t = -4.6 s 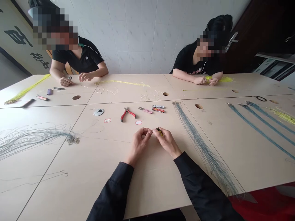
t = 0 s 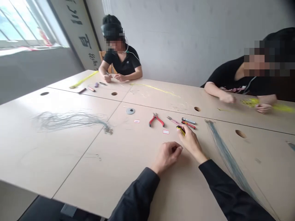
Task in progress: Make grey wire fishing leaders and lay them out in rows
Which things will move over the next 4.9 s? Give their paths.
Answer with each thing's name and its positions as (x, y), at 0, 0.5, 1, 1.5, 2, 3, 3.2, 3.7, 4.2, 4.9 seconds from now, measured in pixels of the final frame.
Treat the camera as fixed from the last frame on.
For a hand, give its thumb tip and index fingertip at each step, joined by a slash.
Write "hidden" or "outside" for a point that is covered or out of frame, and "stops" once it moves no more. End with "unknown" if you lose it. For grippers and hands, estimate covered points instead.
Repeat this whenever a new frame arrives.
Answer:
yellow and black hand tool: (181, 130) (176, 136) (177, 136) (180, 135) (180, 135) (181, 136) (181, 136) (181, 137) (181, 137) (183, 138)
grey wire leader: hidden (51, 160) hidden hidden hidden (63, 152) (66, 152) (72, 147) (75, 148) hidden
left hand: (181, 148)/(183, 152) (159, 142)/(162, 140) (98, 139)/(103, 136) (99, 139)/(106, 136) (91, 146)/(94, 146) (93, 154)/(92, 156) (97, 156)/(95, 157) (95, 149)/(94, 151) (98, 152)/(96, 153) (171, 135)/(170, 129)
right hand: (179, 129)/(178, 127) (173, 137)/(174, 133) (175, 136)/(174, 133) (178, 135)/(176, 132) (179, 135)/(177, 132) (179, 137)/(177, 133) (179, 137)/(177, 133) (179, 137)/(177, 133) (179, 136)/(177, 133) (178, 137)/(174, 138)

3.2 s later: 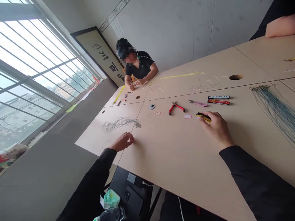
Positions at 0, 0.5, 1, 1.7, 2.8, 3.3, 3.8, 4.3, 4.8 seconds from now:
left hand: (133, 141)/(133, 142) (131, 137)/(131, 138) (133, 139)/(132, 139) (186, 117)/(184, 111) (192, 119)/(191, 123) (192, 120)/(190, 123) (192, 119)/(192, 123) (191, 119)/(193, 121) (191, 119)/(193, 119)
right hand: (200, 117)/(199, 115) (200, 117)/(199, 114) (200, 116)/(199, 114) (193, 117)/(193, 119) (193, 117)/(194, 120) (193, 118)/(193, 122) (194, 117)/(194, 121) (193, 117)/(197, 123) (192, 118)/(198, 124)

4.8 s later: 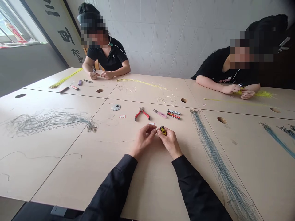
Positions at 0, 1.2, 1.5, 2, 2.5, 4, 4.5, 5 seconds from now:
right hand: (157, 130)/(160, 135) (156, 130)/(157, 135) (162, 126)/(158, 132) (161, 128)/(163, 138) (161, 130)/(161, 138) (161, 127)/(161, 138) (161, 128)/(161, 138) (165, 125)/(162, 134)

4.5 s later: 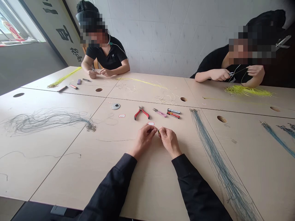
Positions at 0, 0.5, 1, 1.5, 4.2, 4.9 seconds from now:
yellow and black hand tool: (159, 133) (163, 130) (162, 131) (163, 131) (207, 121) (207, 110)
grey wire leader: (127, 139) (127, 140) (125, 140) (124, 140) (178, 131) hidden
right hand: (160, 127)/(161, 137) (165, 124)/(161, 133) (155, 130)/(155, 133) (156, 129)/(157, 134) (201, 123)/(207, 127) (202, 114)/(205, 117)

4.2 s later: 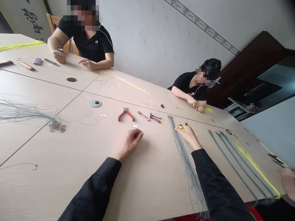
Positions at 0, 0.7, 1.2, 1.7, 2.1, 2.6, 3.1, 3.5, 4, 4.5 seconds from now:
yellow and black hand tool: (181, 127) (181, 119) (174, 113) (177, 112) (179, 111) (272, 121) (199, 117) (178, 116) (145, 133) (145, 135)
left hand: (143, 133)/(142, 138) (142, 134)/(141, 139) (141, 140)/(137, 146) (139, 130)/(134, 141) (140, 130)/(139, 139) (145, 132)/(144, 118) (144, 133)/(140, 117) (142, 133)/(142, 119) stops
right hand: (177, 129)/(181, 132) (177, 121)/(179, 124) (171, 115)/(173, 116) unknown

